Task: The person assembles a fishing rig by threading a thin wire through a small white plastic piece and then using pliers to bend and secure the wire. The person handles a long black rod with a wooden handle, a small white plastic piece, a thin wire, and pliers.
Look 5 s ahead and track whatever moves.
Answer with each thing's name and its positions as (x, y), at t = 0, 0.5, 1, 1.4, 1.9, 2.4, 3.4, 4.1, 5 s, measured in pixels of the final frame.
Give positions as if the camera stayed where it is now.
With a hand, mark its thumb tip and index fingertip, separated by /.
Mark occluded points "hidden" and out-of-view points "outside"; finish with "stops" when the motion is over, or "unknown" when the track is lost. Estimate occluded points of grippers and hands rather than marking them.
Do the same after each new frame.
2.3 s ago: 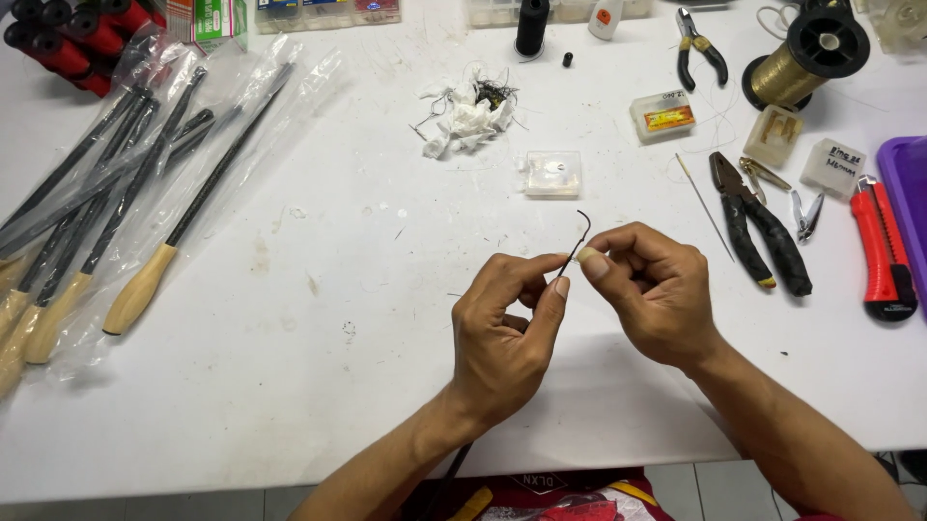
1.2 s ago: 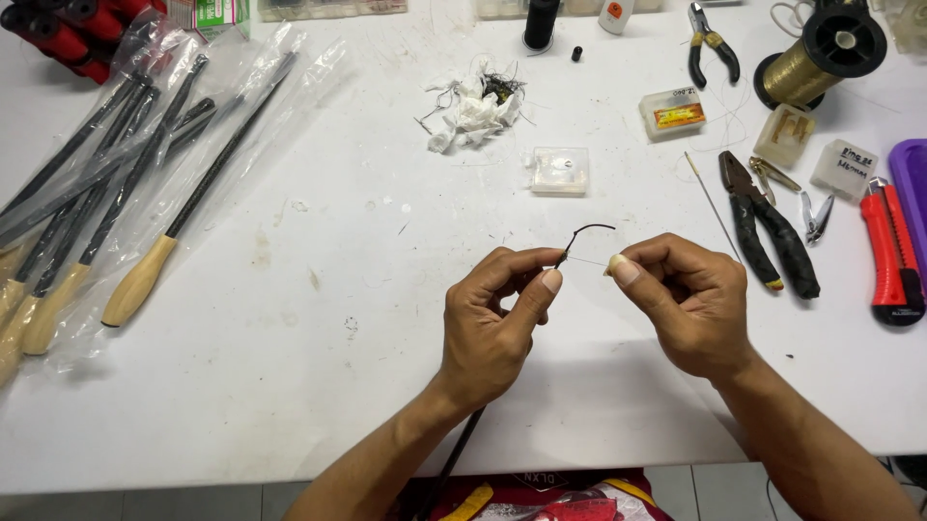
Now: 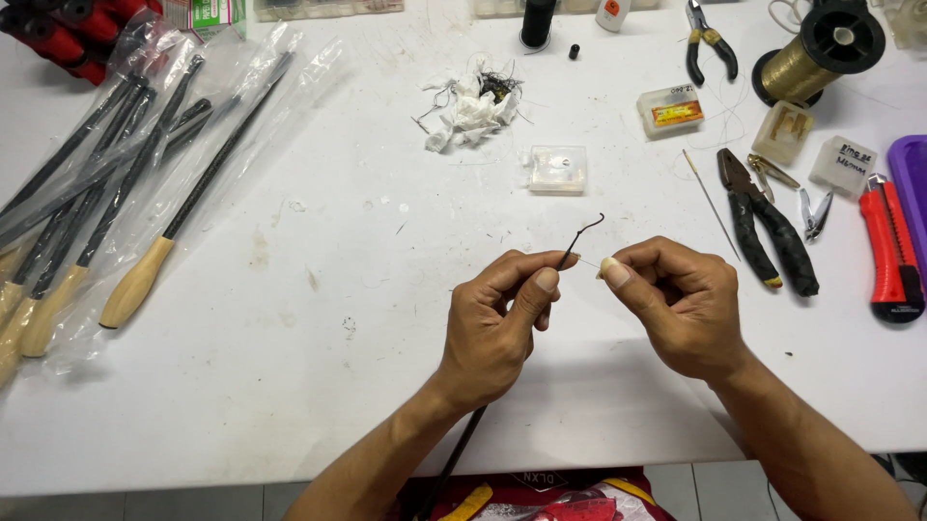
thin thread: (588, 263) (588, 262) (590, 266) (591, 266) (587, 264) (586, 264) (582, 265) (586, 266) (679, 372)
left hand: (547, 271)/(568, 256) (550, 274)/(567, 261) (569, 284)/(576, 265) (561, 280)/(570, 267) (559, 274)/(570, 267) (549, 274)/(571, 270) (559, 274)/(582, 286) (579, 268)/(577, 265) (591, 258)/(586, 268)
right hand: (613, 266)/(606, 275) (616, 265)/(609, 274) (612, 264)/(607, 274) (613, 265)/(608, 274) (612, 267)/(604, 274) (613, 268)/(606, 275) (606, 268)/(599, 275) (602, 271)/(592, 279) (766, 178)/(773, 163)

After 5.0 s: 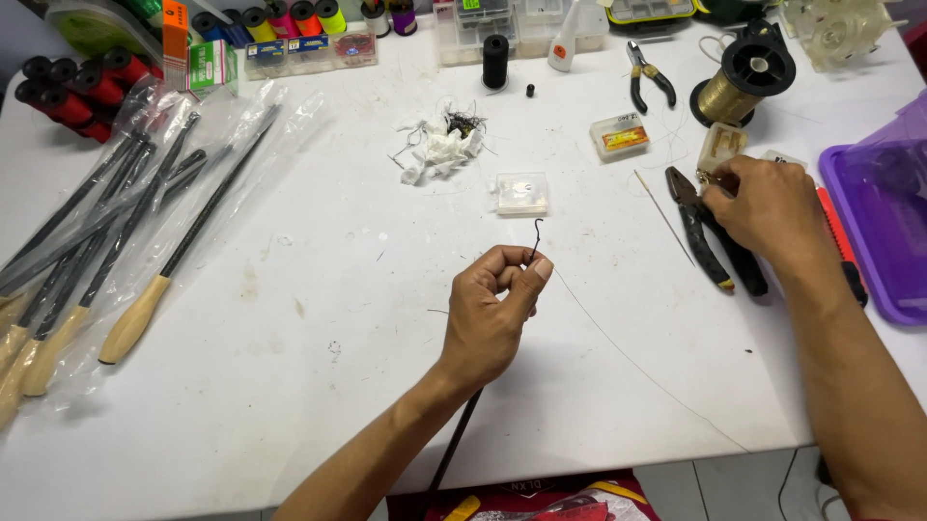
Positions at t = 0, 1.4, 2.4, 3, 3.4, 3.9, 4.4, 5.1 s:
thin thread: (630, 362) (619, 352) (614, 349) (614, 349) (614, 349) (617, 351) (613, 350) (607, 350)
gold nail clipper: (713, 179) (554, 234) (544, 236) (547, 239) (547, 238) (548, 243) (549, 243) (594, 207)
left hand: (544, 264)/(543, 274) (534, 260)/(537, 263) (531, 254)/(533, 261) stops
right hand: (711, 190)/(717, 176) (563, 235)/(566, 196) (558, 258)/(568, 215) (561, 256)/(568, 221) (561, 259)/(570, 218) (563, 263)/(571, 225) (563, 263)/(572, 226) (594, 231)/(617, 194)

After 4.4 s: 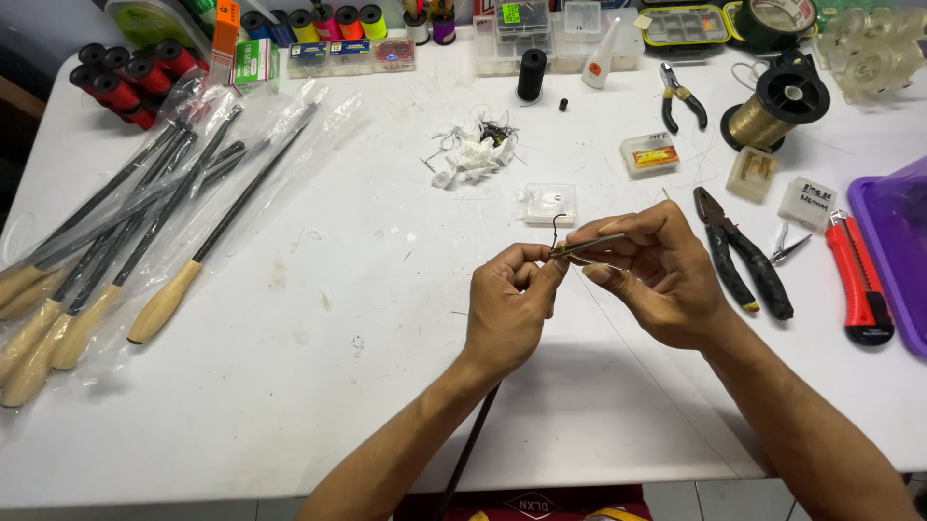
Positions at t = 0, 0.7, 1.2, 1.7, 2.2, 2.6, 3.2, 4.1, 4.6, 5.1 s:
thin thread: (639, 360) (633, 359) (634, 358) (576, 262) (581, 261) stops
gold nail clipper: (587, 249) (634, 217) (633, 295) hidden hidden hidden hidden hidden hidden hidden
right hand: (595, 270)/(607, 234) (629, 241)/(654, 206) (619, 287)/(639, 293) (601, 267)/(588, 273) (608, 264)/(601, 273) (606, 266)/(599, 274) (612, 266)/(605, 274) (614, 264)/(605, 273) (613, 265)/(605, 274) (612, 252)/(597, 260)

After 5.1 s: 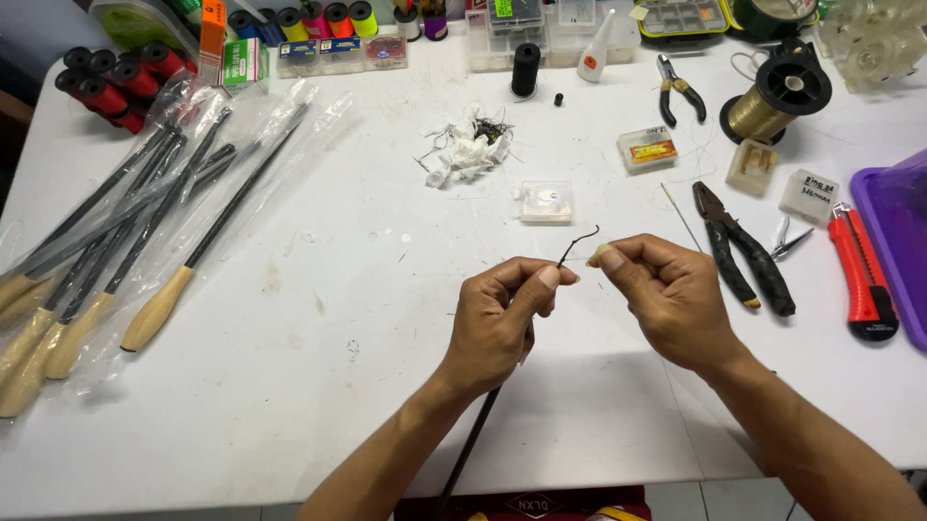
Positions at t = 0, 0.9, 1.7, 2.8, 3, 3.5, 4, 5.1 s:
thin thread: (578, 259) (576, 271) (587, 272) (585, 269) (585, 268) (583, 271) (584, 268) (564, 277)
left hand: (552, 273)/(572, 275) (548, 269)/(554, 263) (564, 283)/(569, 275) (555, 281)/(560, 256) (554, 282)/(560, 258) (550, 281)/(561, 259) (549, 282)/(558, 259) (544, 276)/(551, 259)
right hand: (607, 253)/(592, 260) (607, 292)/(596, 291) (611, 281)/(603, 279) (616, 290)/(611, 288) (614, 289)/(613, 286) (609, 292)/(606, 288) (615, 284)/(614, 279) (591, 297)/(573, 300)

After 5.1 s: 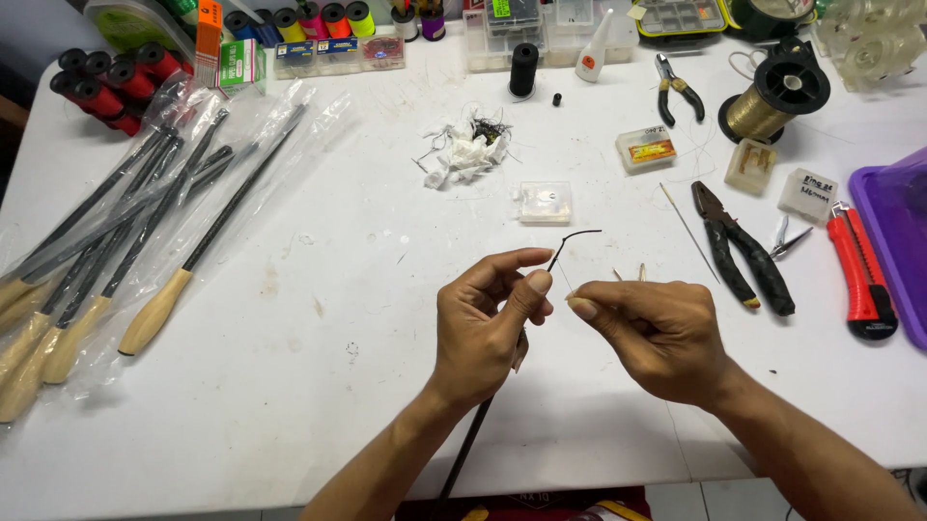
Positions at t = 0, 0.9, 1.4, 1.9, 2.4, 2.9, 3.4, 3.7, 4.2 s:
left hand: (543, 277)/(550, 260) (543, 282)/(552, 276) (539, 280)/(549, 268) (527, 271)/(542, 265) (521, 272)/(542, 271) (533, 282)/(544, 269) (529, 276)/(530, 273) (522, 275)/(523, 276) (523, 274)/(520, 278)
right hand: (591, 297)/(573, 301) (593, 294)/(583, 289) (597, 294)/(590, 289) (609, 287)/(603, 281) (611, 284)/(605, 278) (612, 283)/(606, 277) (610, 283)/(608, 278) (613, 284)/(616, 281) (621, 286)/(626, 282)

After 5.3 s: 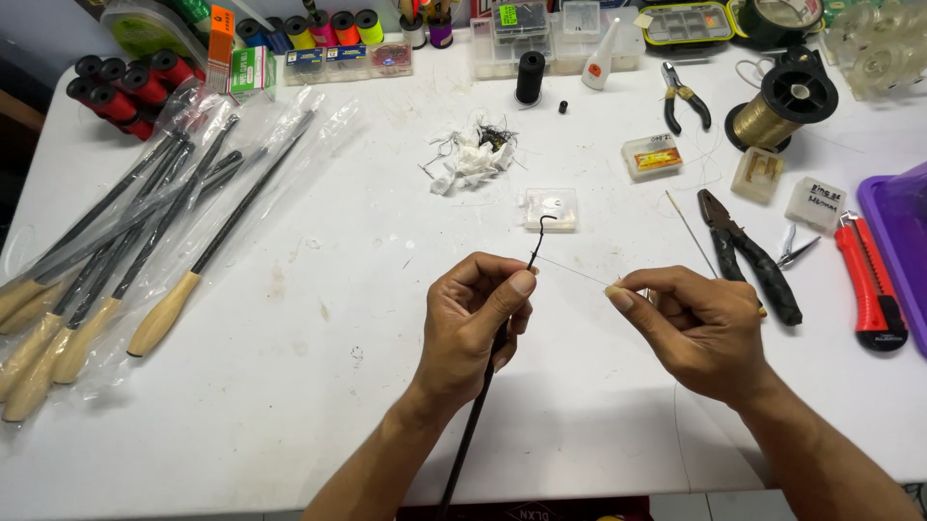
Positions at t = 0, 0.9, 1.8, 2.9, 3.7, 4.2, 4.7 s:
thin thread: (574, 272) (578, 273) (581, 274) (577, 266) (603, 366) stops
long thin metal needle: (694, 239) (694, 239) (694, 239) (694, 239) (695, 230) (676, 218) (661, 192)
left hand: (527, 280)/(528, 283) (530, 277)/(553, 294) (541, 281)/(569, 276) (556, 263)/(552, 256) (541, 252)/(537, 259) (540, 252)/(536, 257) (548, 251)/(543, 258)
right hand: (616, 298)/(622, 294) (617, 294)/(623, 292) (618, 294)/(623, 290) (602, 279)/(600, 276) (701, 240)/(716, 232) (690, 233)/(690, 224) (653, 198)/(650, 172)

